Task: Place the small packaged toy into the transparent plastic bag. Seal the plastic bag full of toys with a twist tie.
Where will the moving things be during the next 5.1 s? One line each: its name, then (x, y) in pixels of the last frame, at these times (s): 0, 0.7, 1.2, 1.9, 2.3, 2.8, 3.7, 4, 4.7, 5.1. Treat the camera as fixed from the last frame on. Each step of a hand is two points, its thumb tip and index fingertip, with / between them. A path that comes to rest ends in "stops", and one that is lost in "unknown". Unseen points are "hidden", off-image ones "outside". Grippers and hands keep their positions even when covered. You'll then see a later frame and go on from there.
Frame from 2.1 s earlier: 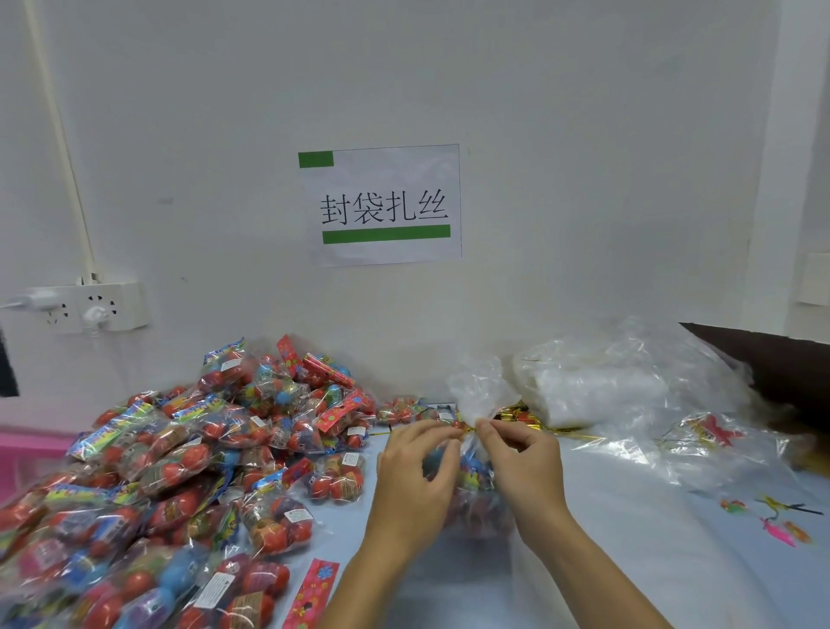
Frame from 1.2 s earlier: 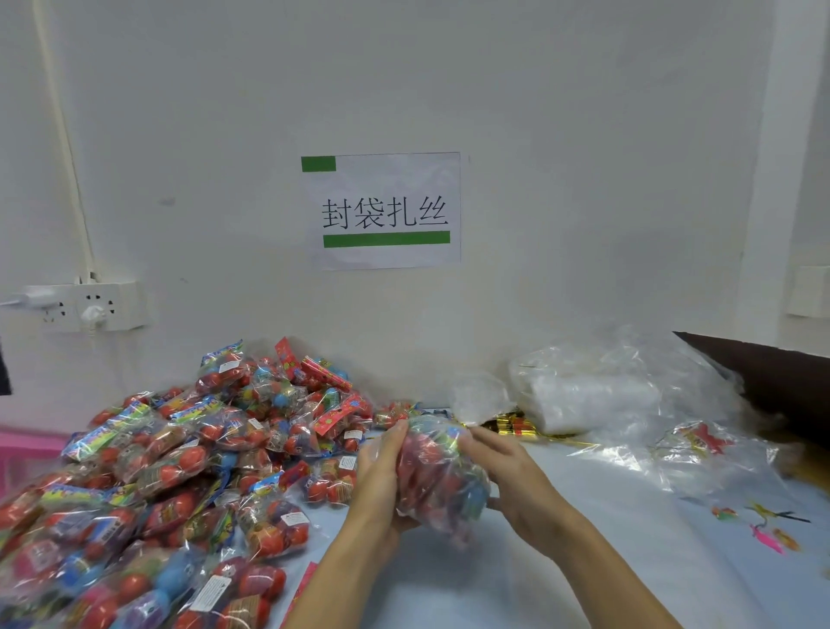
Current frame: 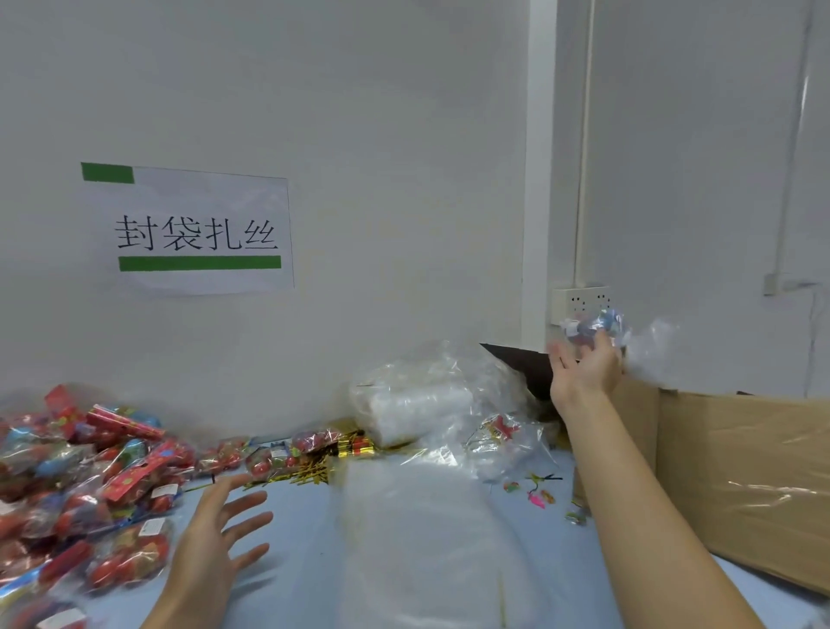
stack of flat clear plastic bags: (428, 545) (428, 545) (406, 534) (372, 513) (375, 516) (401, 518) (412, 551) (387, 575) stops
left hand: (230, 472)/(257, 474) outside/(436, 598) (388, 580)/(392, 591) (304, 527)/(314, 526) (318, 524)/(337, 521) (336, 571)/(396, 588) (418, 592)/(418, 612) (364, 565)/(351, 524) (351, 554)/(322, 605) (338, 550)/(328, 586)
right hand: (592, 330)/(592, 332) (401, 484)/(384, 481) (399, 498)/(388, 497) (417, 455)/(413, 456) (408, 464)/(409, 450) (456, 434)/(437, 434) (464, 425)/(449, 452) (394, 493)/(398, 473) (394, 528)/(402, 502) (366, 557)/(375, 512)

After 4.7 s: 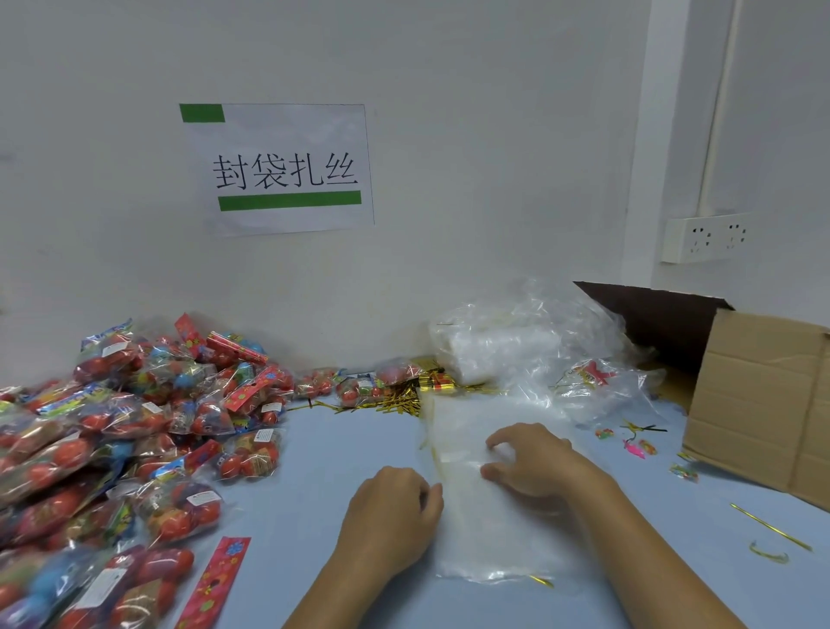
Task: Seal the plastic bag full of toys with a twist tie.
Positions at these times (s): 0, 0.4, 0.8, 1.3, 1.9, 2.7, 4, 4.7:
empty clear plastic bag: hidden (502, 499) (496, 498) (394, 471) (349, 470) (367, 468) (376, 486) (370, 476)
left hand: (436, 478)/(411, 518) (424, 472)/(416, 503) (410, 457)/(414, 483) (327, 421)/(349, 438) (307, 445)/(308, 422) (271, 429)/(287, 429) (356, 438)/(350, 440) (337, 431)/(318, 421)
right hand: (477, 460)/(484, 437) (450, 482)/(457, 444) (461, 452)/(456, 462) (364, 411)/(353, 424) (334, 487)/(296, 490) (428, 444)/(401, 446) (374, 437)/(363, 442) (387, 428)/(379, 404)

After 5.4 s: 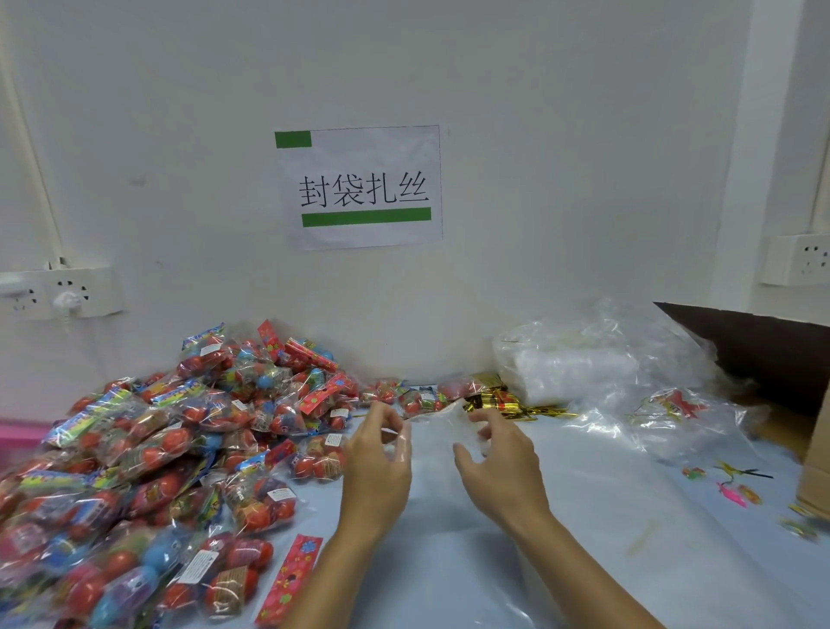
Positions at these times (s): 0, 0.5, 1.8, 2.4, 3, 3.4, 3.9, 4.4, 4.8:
empty clear plastic bag: (438, 480) (437, 487) (443, 482) (444, 458) (442, 461) (442, 470) (445, 470) (434, 463) (439, 471)
left hand: (406, 425)/(406, 433) (439, 448)/(412, 434) (421, 449)/(413, 434) (391, 443)/(393, 412) (383, 432)/(381, 420) (403, 446)/(405, 447) (421, 469)/(418, 407) (373, 445)/(382, 437) (399, 450)/(406, 437)
right hand: (455, 440)/(465, 416) (451, 448)/(438, 435) (477, 444)/(473, 433) (501, 452)/(492, 425) (498, 452)/(489, 429) (469, 459)/(475, 457) (479, 462)/(478, 466) (473, 429)/(476, 427) (460, 461)/(458, 445)

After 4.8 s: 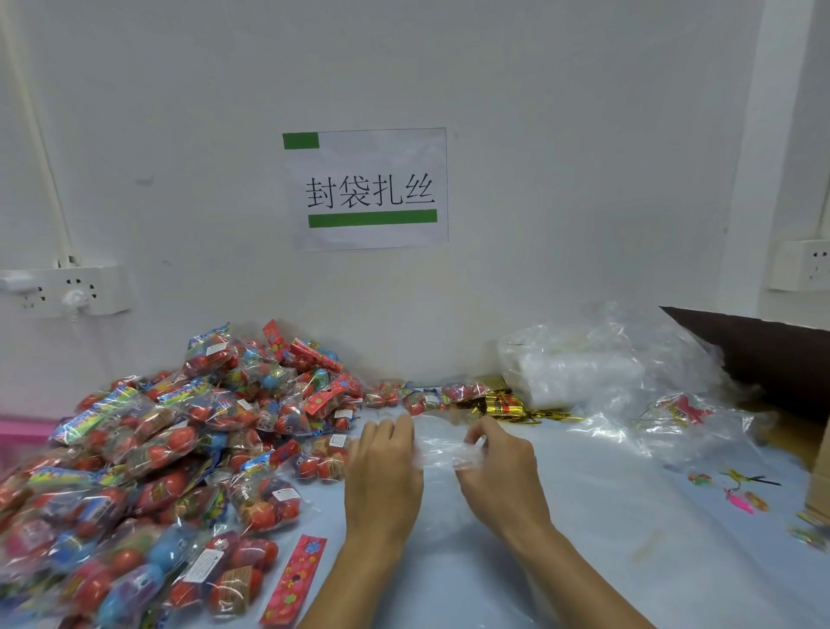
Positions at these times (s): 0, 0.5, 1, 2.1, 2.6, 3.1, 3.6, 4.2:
empty clear plastic bag: (444, 473) (446, 480) (448, 483) (443, 478) (445, 490) (451, 485) stops
left hand: (404, 452)/(411, 439) (378, 478)/(401, 457) (414, 462)/(430, 449) (382, 465)/(397, 429) (404, 467)/(421, 460) (408, 469)/(425, 448) (406, 478)/(421, 448) (411, 455)/(419, 426)
right hand: (465, 463)/(463, 447) (500, 461)/(491, 468) (473, 462)/(471, 453) (495, 465)/(481, 440) (467, 459)/(462, 450) (468, 465)/(467, 436) (469, 467)/(466, 445) (478, 456)/(471, 435)

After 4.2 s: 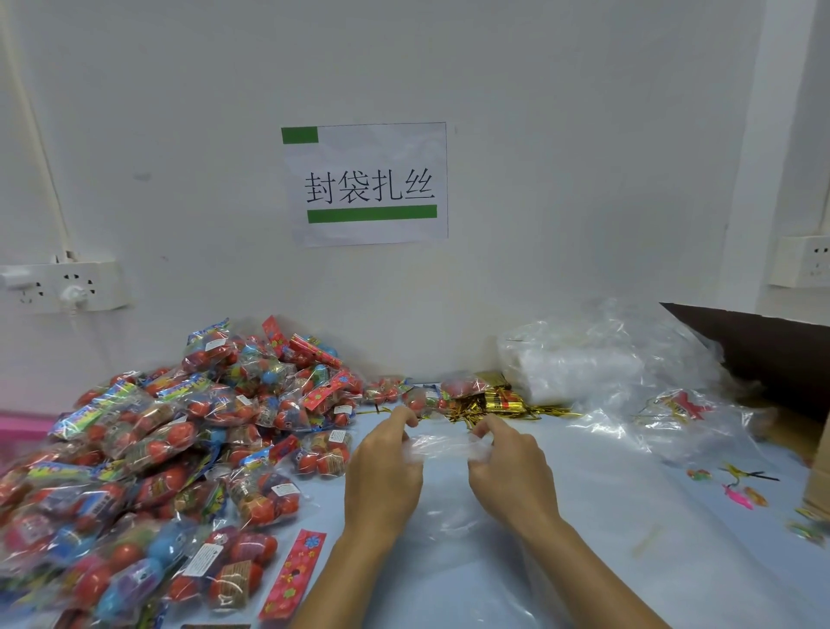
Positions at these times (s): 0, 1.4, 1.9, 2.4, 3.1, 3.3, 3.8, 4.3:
empty clear plastic bag: (446, 477) (444, 446) (442, 446) (540, 452) stops
toy packet with red balls and red header: (323, 454) (323, 454) (333, 446) (373, 399) (452, 413) (460, 429) (464, 439) (465, 442)
toy packet with blue ball and red header: (316, 399) (316, 399) (316, 399) (316, 399) (316, 399) (316, 399) (329, 389) (367, 364)
left hand: (411, 450)/(419, 422) (358, 446)/(351, 419) (357, 463)/(368, 461) (341, 412)/(343, 410) (393, 414)/(399, 410) (378, 392)/(386, 393) (334, 408)/(327, 400) (348, 349)/(357, 352)
right hand: (478, 452)/(471, 430) (462, 434)/(464, 394) (459, 434)/(457, 398) (464, 426)/(457, 396) (460, 402)/(459, 424) (453, 411)/(462, 437) (462, 414)/(467, 447) (464, 415)/(459, 437)

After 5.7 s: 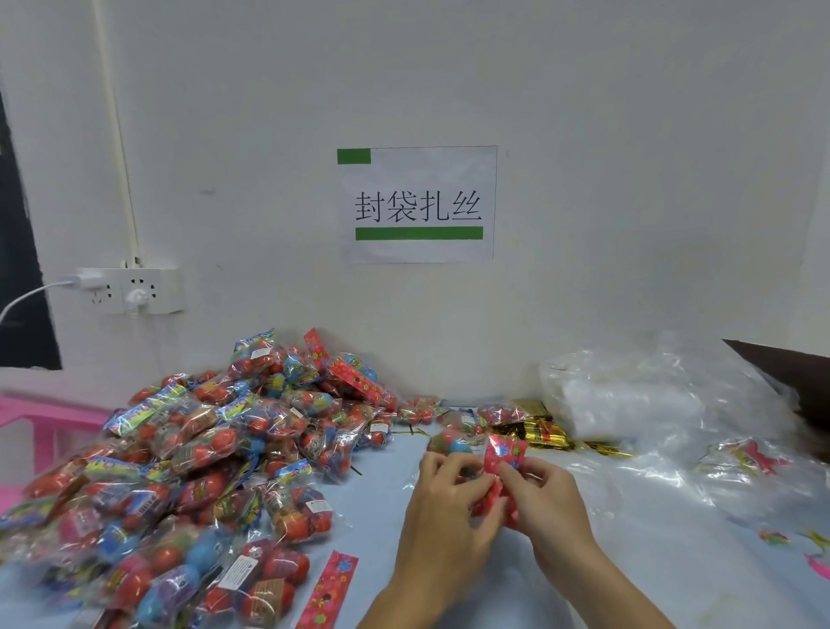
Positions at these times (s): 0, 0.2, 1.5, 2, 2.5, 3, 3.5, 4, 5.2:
empty clear plastic bag: (590, 493) (590, 493) (590, 493) (590, 493) (590, 493) (590, 493) (590, 493) (543, 488) (456, 519)
toy packet with red balls and red header: (486, 493) (490, 493) (468, 491) (466, 495) (466, 498) (468, 499) (581, 426) (563, 431) (478, 483)
toy packet with blue ball and red header: (473, 454) (479, 457) (476, 455) (472, 457) (472, 458) (475, 457) (611, 405) (596, 407) (495, 446)
left hand: (513, 490)/(508, 466) (492, 469)/(495, 464) (462, 449)/(451, 451) (452, 430)/(445, 446) (452, 434)/(448, 440) (436, 423)/(451, 432) (491, 470)/(503, 466) (491, 448)/(496, 460) (409, 473)/(405, 473)
right hand: (498, 467)/(485, 470) (511, 464)/(499, 471) (463, 466)/(487, 434) (454, 468)/(476, 432) (449, 478)/(469, 441) (447, 474)/(467, 442) (580, 404)/(602, 405) (564, 413)/(589, 403) (475, 479)/(498, 423)

